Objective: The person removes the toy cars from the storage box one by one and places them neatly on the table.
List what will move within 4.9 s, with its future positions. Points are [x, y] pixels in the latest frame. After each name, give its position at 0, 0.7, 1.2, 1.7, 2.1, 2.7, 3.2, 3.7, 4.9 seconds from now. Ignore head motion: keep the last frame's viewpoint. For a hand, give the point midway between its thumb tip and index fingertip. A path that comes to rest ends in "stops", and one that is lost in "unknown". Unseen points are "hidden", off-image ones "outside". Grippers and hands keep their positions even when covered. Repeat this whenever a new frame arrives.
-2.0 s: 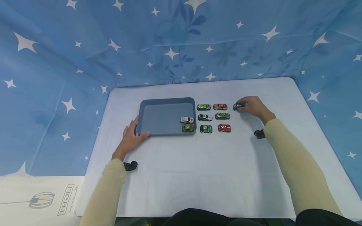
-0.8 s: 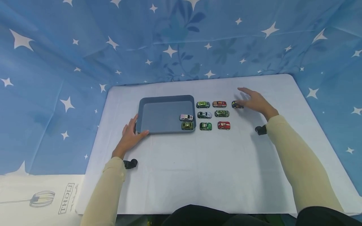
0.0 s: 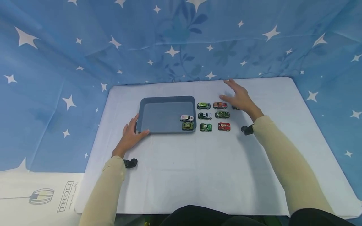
white toy car: [187, 118] [187, 118] [187, 118] [187, 118] [186, 117] [185, 116] [186, 112] [192, 107] [223, 108]
right hand: [226, 88] [203, 96] [190, 105] [187, 114] [187, 118] [186, 116] [188, 112] [193, 108] [225, 109]

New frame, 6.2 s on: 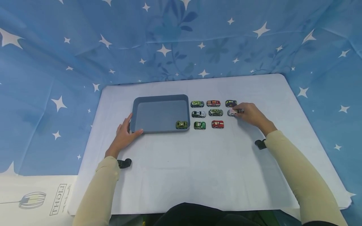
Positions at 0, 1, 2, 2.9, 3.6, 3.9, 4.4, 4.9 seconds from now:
right hand: [237, 113] [236, 108] [214, 99] [184, 112] [180, 123] [182, 125] [180, 124] [180, 121]

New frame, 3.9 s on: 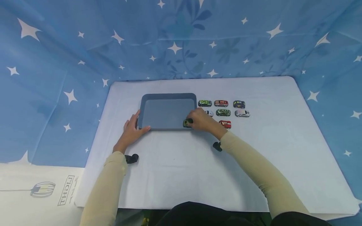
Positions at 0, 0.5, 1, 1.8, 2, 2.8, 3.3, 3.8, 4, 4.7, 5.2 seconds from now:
olive green toy car: [188, 123] [187, 122] [187, 119] [191, 116] [192, 116] [204, 116] [213, 116] [224, 116] [227, 117] [239, 121] [245, 124]
right hand: [189, 124] [188, 123] [188, 119] [192, 116] [193, 115] [205, 116] [216, 117] [226, 117] [230, 117] [243, 120] [250, 124]

